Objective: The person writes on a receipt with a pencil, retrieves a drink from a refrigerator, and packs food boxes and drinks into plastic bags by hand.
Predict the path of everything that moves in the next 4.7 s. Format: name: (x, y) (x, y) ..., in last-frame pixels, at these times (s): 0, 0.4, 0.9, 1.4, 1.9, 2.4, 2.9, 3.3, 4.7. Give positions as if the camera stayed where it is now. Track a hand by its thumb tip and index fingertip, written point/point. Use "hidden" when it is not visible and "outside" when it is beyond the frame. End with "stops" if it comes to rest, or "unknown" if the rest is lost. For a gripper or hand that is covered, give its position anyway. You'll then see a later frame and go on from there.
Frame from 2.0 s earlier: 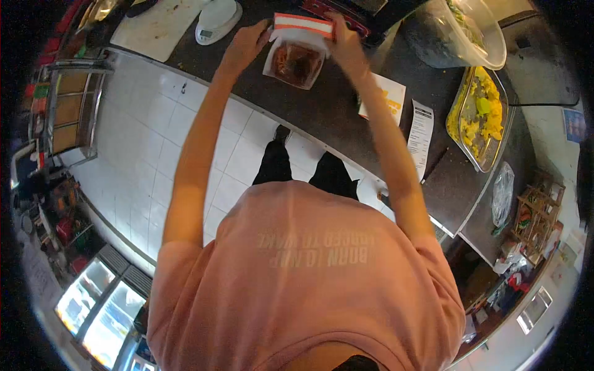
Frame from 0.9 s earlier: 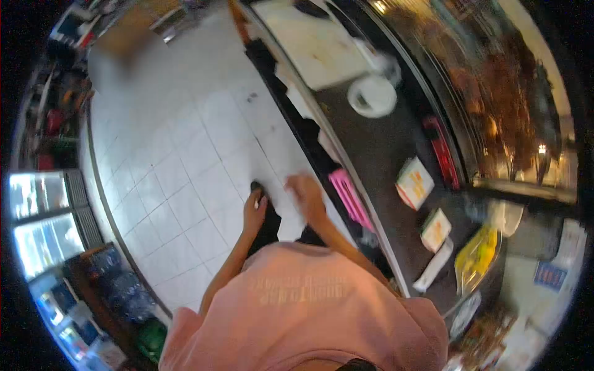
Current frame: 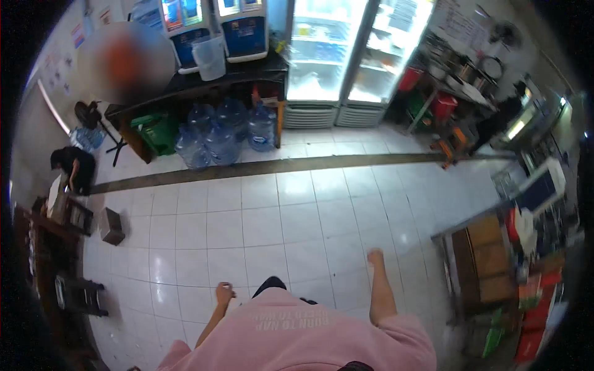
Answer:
glass refrigerator door: (320, 48) (320, 48) (330, 20) (345, 22) (371, 46) (289, 19) hidden hidden hidden
plastic-wrapped cup of yellow drink: hidden (303, 29) (303, 29) (303, 27) (304, 27) (282, 83) (174, 295) (126, 359) hidden
left hand: (231, 283)/(229, 284) (225, 133)/(223, 133) (253, 36)/(251, 35) (304, 23)/(303, 19) (305, 25)/(305, 16) (265, 78)/(280, 65) (158, 295)/(164, 320) unknown
right hand: (369, 252)/(370, 255) (312, 59)/(311, 62) (290, 23)/(293, 23) (317, 42)/(318, 44) (373, 66)/(377, 72) (280, 90)/(288, 88) (157, 302)/(177, 303) (115, 359)/(123, 364) unknown

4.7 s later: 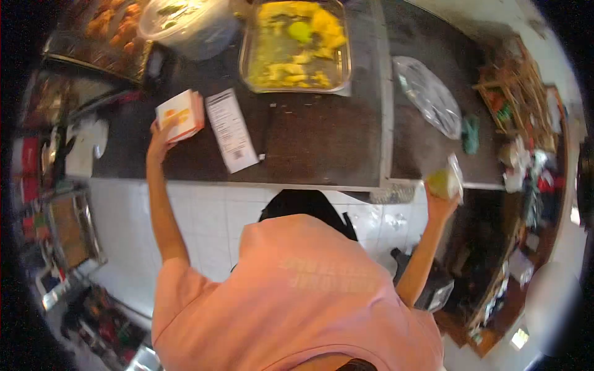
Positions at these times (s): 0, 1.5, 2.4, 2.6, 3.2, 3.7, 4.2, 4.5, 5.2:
white and orange food box: (178, 114) (197, 142) (502, 165) (502, 157) (521, 160) (535, 170) (519, 190) (497, 178) (474, 164)
white and orange food box: (193, 122) (499, 192) (516, 170) (518, 167) (518, 167) (518, 167) (518, 167) (518, 167) (505, 162)
plastic-wrapped cup of yellow drink: (444, 181) (460, 143) stops
left hand: (173, 121)/(169, 119) (189, 145)/(190, 139) (507, 169)/(501, 161) (507, 162)/(500, 155) (526, 164)/(520, 157) (541, 170)/(537, 167) (527, 185)/(521, 180) (502, 180)/(498, 174) (492, 157)/(482, 153)
right hand: (453, 189)/(449, 174) (501, 192)/(501, 187) (526, 188)/(524, 185) (531, 187)/(528, 185) (527, 179)/(525, 176) (545, 188)/(541, 190) (536, 176)/(532, 175) (524, 166)/(520, 168) (535, 185)/(531, 187)

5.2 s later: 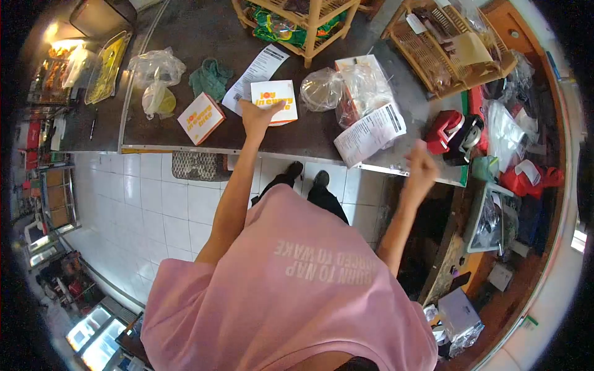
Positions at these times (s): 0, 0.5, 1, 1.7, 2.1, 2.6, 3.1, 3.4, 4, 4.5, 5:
white and orange food box: (201, 118) (201, 118) (201, 118) (201, 118) (201, 118) (192, 109) (175, 37) (156, 31) (304, 95) (288, 98) (302, 91)
white and orange food box: (274, 101) (269, 148) (190, 72) (150, 51) (170, 44) (163, 43) (163, 43) (161, 44) (229, 57) (275, 72) (280, 79)
clear plastic bag: (156, 68) (156, 68) (156, 70) (193, 51) (185, 51) (184, 48) (189, 37) (179, 41) (216, 100) (208, 110) (221, 119)
left hand: (277, 103)/(257, 102) (253, 149)/(273, 146) (122, 97)/(135, 91) (124, 75)/(126, 68) (105, 56)/(103, 51) (114, 48)/(116, 42) (105, 31)/(112, 25) (73, 39)/(78, 30) (155, 17)/(160, 6) (173, 50)/(164, 46) (191, 35)/(174, 36)
right hand: (414, 147)/(405, 152) (273, 166)/(297, 160) (221, 69)/(213, 74) (161, 45)/(166, 47) (180, 46)/(183, 40) (184, 115)/(173, 89) (179, 39)/(186, 20) outside (534, 78)/(529, 73) (466, 37)/(464, 35) (483, 52)/(482, 52)

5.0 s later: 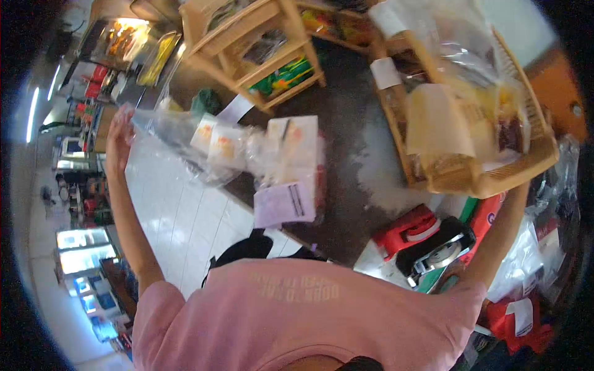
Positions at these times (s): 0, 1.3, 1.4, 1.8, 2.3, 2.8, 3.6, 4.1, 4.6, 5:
white and orange food box: (227, 147) (181, 136) (176, 138) (164, 137) (180, 147) (196, 156) (194, 159) (209, 167) (216, 156) (216, 152)
white and orange food box: (207, 134) hidden hidden (167, 133) hidden hidden hidden hidden hidden hidden
clear plastic bag: (200, 144) (162, 141) (158, 140) (144, 134) (116, 145) (173, 159) (170, 164) (207, 146) (212, 138) (211, 141)
left hand: (120, 117)/(125, 106) (124, 163)/(125, 151) (125, 163)/(127, 149) (123, 134)/(125, 122) (108, 163)/(114, 141) (178, 156)/(179, 142) (188, 157)/(184, 142) (200, 164)/(200, 153) (199, 157)/(203, 149) (197, 156)/(200, 146)
right hand: (529, 131)/(528, 131) (199, 155)/(198, 132) (183, 156)/(184, 131) (162, 161)/(169, 140) (118, 152)/(119, 139) (168, 183)/(181, 144) (169, 176)/(173, 151) (190, 157)/(202, 152) (469, 290)/(471, 290) (476, 291)/(478, 293)

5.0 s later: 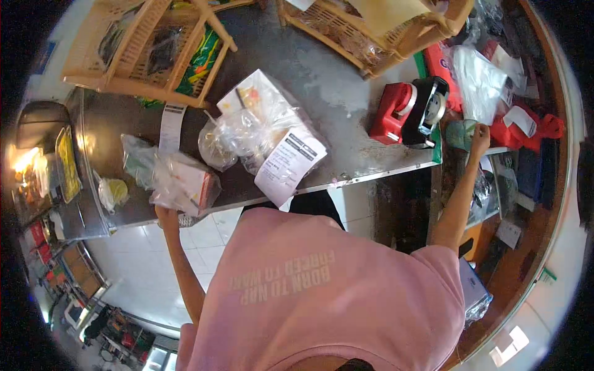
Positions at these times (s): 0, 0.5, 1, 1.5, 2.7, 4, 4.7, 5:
white and orange food box: (183, 184) (188, 184) (179, 191) (181, 199) (173, 205) (183, 199) (186, 202) (164, 211)
clear plastic bag: (172, 176) (173, 177) (162, 185) (158, 202) (145, 194) (148, 196) (150, 195) (129, 214)
thin black straw: hidden (190, 199) hidden hidden (158, 220) (163, 219) (165, 221) (145, 233)
white zip tie: hidden hidden (186, 216) (177, 183) (155, 210) (150, 209) (152, 208) hidden
left hand: (171, 201)/(165, 190) (172, 199)/(166, 188) (158, 203)/(155, 195) (152, 206)/(150, 198) (148, 200)/(146, 191) (158, 208)/(158, 206) (160, 208)/(156, 204) (142, 215)/(137, 211)
right hand: (473, 122)/(476, 123) (474, 125)/(477, 127) (214, 186)/(211, 182) (187, 167)/(187, 163) (163, 207)/(154, 202) (166, 199)/(163, 195) (169, 204)/(171, 201) (145, 238)/(143, 234)

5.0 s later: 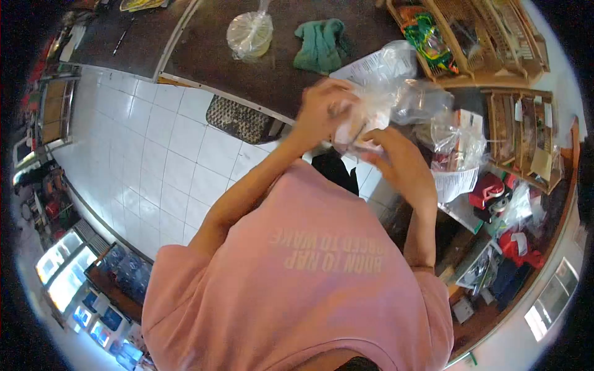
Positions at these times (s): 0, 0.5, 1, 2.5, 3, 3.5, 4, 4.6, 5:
plastic-wrapped cup of yellow drink: (250, 35) (249, 37) (272, 78) (296, 122) (304, 94) (367, 93) (339, 98) (318, 99) (308, 94)
clear plastic bag: (381, 102) (374, 94) (374, 94) (375, 96) (367, 99) (384, 126) (363, 119) (349, 113) (322, 104)
white zip tie: hidden hidden hidden (424, 144) (424, 144) (402, 130) (406, 132) hidden hidden
left hand: (345, 108)/(348, 100) (232, 46)/(230, 48) (235, 60)/(230, 41) (285, 101)/(302, 110) (379, 137)/(352, 62) (357, 97)/(372, 98) (336, 85)/(349, 88) (321, 103)/(331, 100) (305, 93)/(304, 91)
right hand: (368, 145)/(367, 137) (259, 15)/(264, 15) (287, 49)/(283, 55) (403, 76)/(407, 65) (369, 100)/(375, 79) (405, 141)/(409, 130) (413, 150)/(414, 149) (388, 107)/(392, 105) (330, 87)/(323, 67)

